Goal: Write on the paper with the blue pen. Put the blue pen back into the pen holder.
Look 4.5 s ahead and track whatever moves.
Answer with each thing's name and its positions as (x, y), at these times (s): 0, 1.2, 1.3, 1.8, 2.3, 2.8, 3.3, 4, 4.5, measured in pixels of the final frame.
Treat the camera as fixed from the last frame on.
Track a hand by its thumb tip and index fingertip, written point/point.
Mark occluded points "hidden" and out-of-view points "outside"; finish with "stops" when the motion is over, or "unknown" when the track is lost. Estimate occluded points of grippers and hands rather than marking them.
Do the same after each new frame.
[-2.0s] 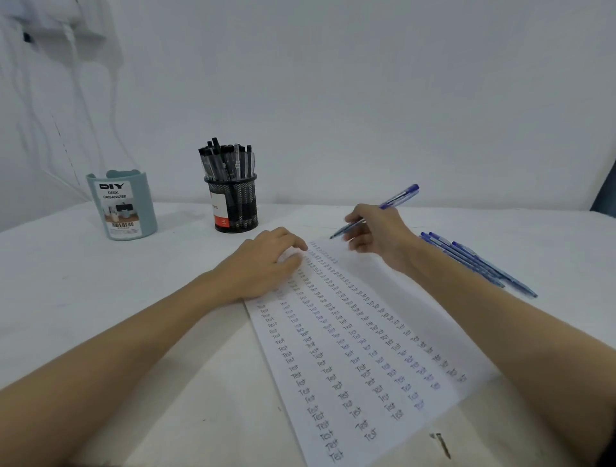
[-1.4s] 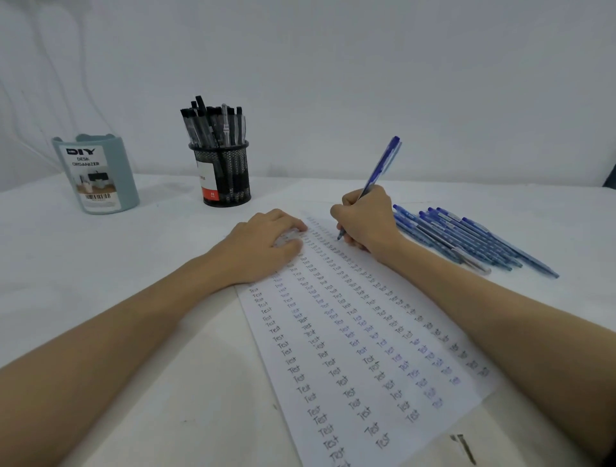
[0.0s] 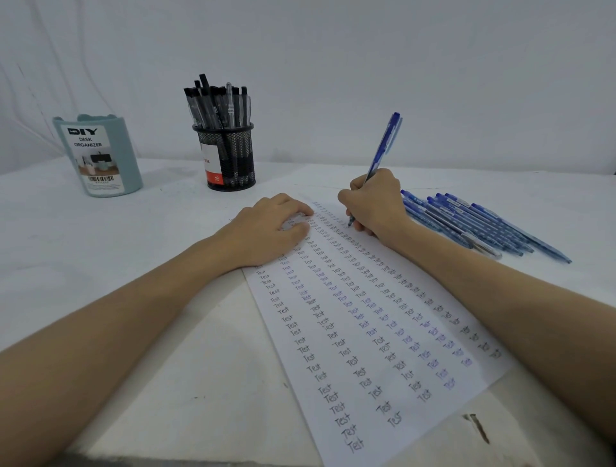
blue pen: (374, 168) (370, 171) (360, 181) (373, 188) (397, 213) (432, 216) (431, 215) hidden hidden
sheet of paper with writing: (364, 308) (363, 303) (360, 305) (347, 309) (365, 288) stops
bunch of blue pens: (496, 226) (496, 226) (496, 226) (496, 226) (496, 226) (496, 226) (496, 226) (592, 223) (608, 221)
bunch of blue pens with a silver one: (448, 226) (448, 226) (448, 226) (448, 226) (448, 226) (448, 226) (448, 226) (477, 227) (481, 224)
left hand: (310, 223)/(317, 213) (318, 227)/(318, 211) (317, 226)/(319, 210) (315, 222)/(314, 202) (323, 232)/(322, 210) (323, 232)/(324, 210) (325, 230)/(327, 213) (468, 204)/(430, 208) (477, 214)/(469, 204)
right hand: (355, 200)/(364, 196) (345, 162)/(348, 178) (341, 168)/(340, 186) (366, 183)/(369, 194) (390, 210)/(390, 205) (421, 202)/(427, 204) (453, 174)/(459, 183) (470, 209)/(521, 209) (492, 215)/(522, 210)

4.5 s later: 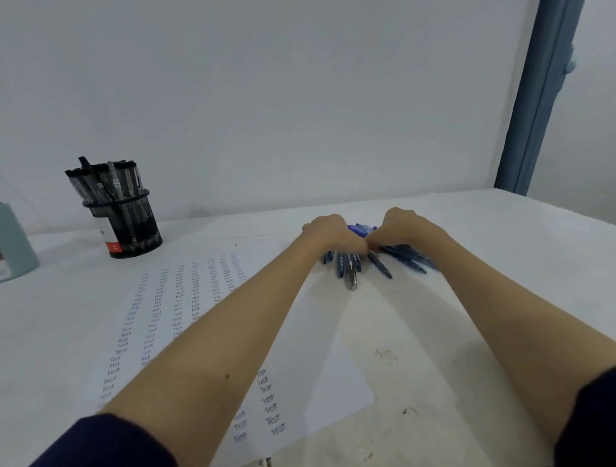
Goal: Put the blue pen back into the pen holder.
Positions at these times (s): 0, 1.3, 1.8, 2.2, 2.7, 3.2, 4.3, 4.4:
bunch of blue pens: (399, 250) (432, 206) (432, 194) (402, 195) (401, 205) (342, 189) outside outside
bunch of blue pens with a silver one: (345, 258) (373, 263) (360, 221) (334, 197) (342, 206) (260, 162) outside outside
left hand: (355, 246)/(341, 239) (386, 245)/(378, 240) (370, 197)/(359, 200) (342, 181)/(331, 174) (353, 174)/(353, 193) (279, 139)/(276, 159) outside outside
right hand: (371, 244)/(389, 238) (400, 188)/(405, 193) (402, 173)/(411, 182) (376, 173)/(383, 177) (373, 179)/(382, 188) (317, 174)/(328, 179) outside outside

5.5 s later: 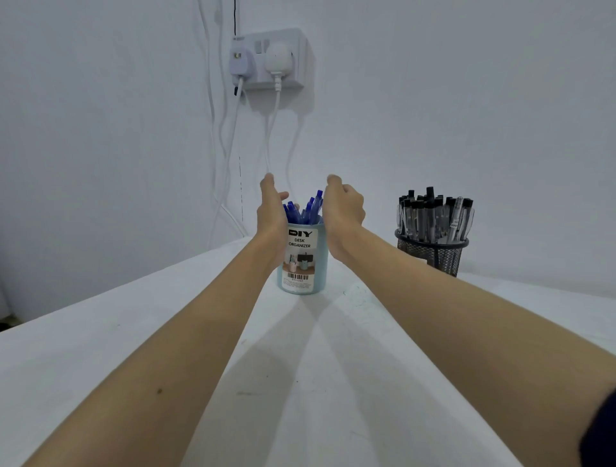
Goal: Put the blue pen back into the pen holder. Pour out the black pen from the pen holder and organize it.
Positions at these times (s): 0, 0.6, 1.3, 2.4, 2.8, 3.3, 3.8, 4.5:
black mesh pen holder: (430, 258) (430, 258) (426, 272) (392, 305) (402, 303) (420, 280) (443, 251) (438, 269)
bunch of black pens: (434, 224) (434, 224) (433, 228) (335, 313) (331, 329) (338, 334) (348, 370) (342, 356)
left hand: (272, 178)/(294, 195) (281, 163)/(279, 162) (390, 322)/(380, 296) (365, 329)/(323, 243) (342, 362)/(319, 286) (375, 405)/(328, 294) (428, 400)/(377, 313) (385, 349)/(352, 290)
right hand: (331, 181)/(328, 196) (345, 179)/(335, 176) (428, 265)/(461, 246) (391, 330)/(358, 268) (414, 321)/(371, 264) (461, 294)/(394, 257) (469, 266)/(419, 211) (423, 273)/(463, 243)

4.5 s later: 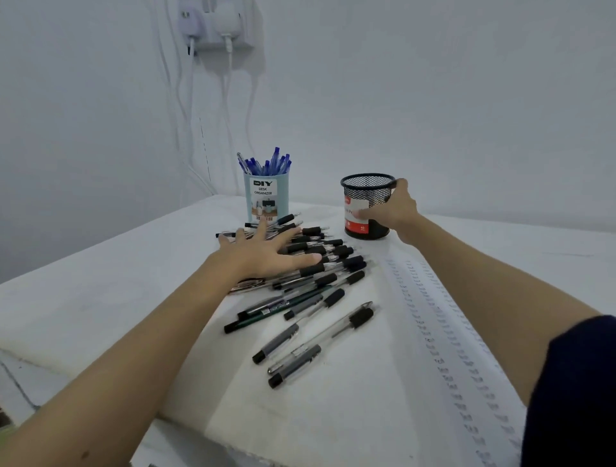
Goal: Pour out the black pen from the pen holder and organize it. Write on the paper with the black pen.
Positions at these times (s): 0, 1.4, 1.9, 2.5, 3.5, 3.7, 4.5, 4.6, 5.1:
sheet of paper with writing: (462, 342) (462, 342) (462, 342) (517, 343) outside outside stops
bunch of black pens: (294, 270) (278, 265) stops
black pen: (322, 349) (400, 292) outside outside (610, 237) (608, 242) (594, 246) stops
left hand: (319, 258)/(302, 225) (313, 273)/(320, 257) (449, 327)/(442, 288) (459, 280)/(453, 270) (524, 309)/(510, 290) (528, 310)/(512, 288) (521, 306)/(512, 291) stops
right hand: (356, 210)/(388, 186) (439, 269)/(409, 265) (585, 208)/(610, 259) outside (514, 248)/(531, 282) (518, 270)/(549, 291) (519, 274)/(553, 292) (520, 275)/(557, 291) (521, 276)/(566, 290)

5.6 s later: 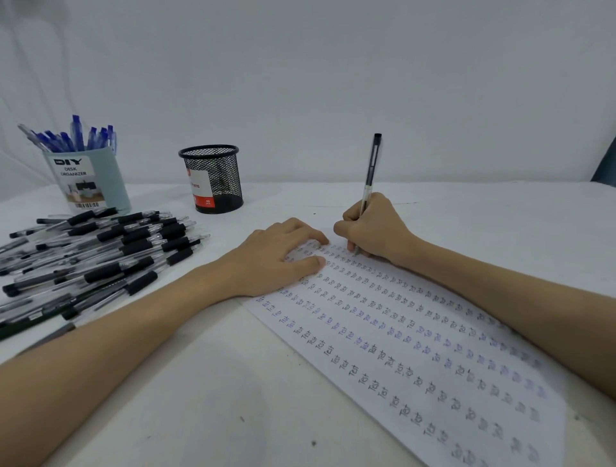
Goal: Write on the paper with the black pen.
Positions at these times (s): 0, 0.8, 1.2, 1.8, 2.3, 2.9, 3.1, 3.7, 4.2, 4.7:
sheet of paper with writing: (404, 332) (396, 329) (371, 324) (351, 318) (351, 318) (351, 318) (351, 318) (351, 318) (371, 337) (377, 343)
black pen: (367, 192) (383, 202) (408, 179) (449, 218) (474, 236) stops
clear white pen: hidden hidden hidden hidden (213, 286) (151, 320) (170, 298) (382, 183) (389, 192) (383, 196)
left hand: (327, 257)/(332, 243) (329, 264)/(326, 236) (330, 271)/(333, 239) (330, 261)/(327, 237) (312, 229)/(315, 220) (19, 291)/(56, 263) (19, 281)/(57, 263) (272, 252)/(287, 242) (355, 280)/(342, 253) (352, 280)/(343, 253)
right hand: (345, 227)/(362, 238) (347, 199)/(366, 205) (381, 165)/(377, 184) (429, 211)/(428, 203) (418, 193)/(428, 196) (172, 299)/(151, 312) (188, 284)/(172, 286) (372, 180)/(378, 197) (347, 195)/(366, 235) (349, 232)/(378, 236)

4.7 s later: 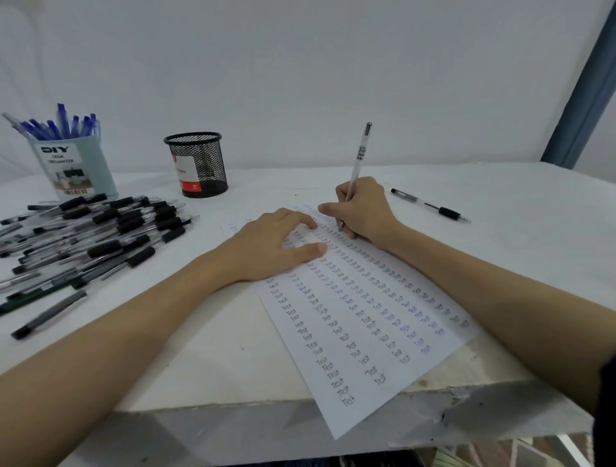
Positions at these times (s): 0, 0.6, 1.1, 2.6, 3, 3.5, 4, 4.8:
clear white pen: (355, 175) (358, 172) (356, 173) outside hidden hidden hidden hidden
left hand: (329, 245)/(321, 227) (331, 245)/(322, 227) (330, 244)/(322, 226) outside outside outside outside outside/(26, 292)
right hand: (327, 208)/(351, 209) (334, 207)/(353, 207) (340, 208)/(354, 206) outside outside outside outside (128, 262)/(122, 269)

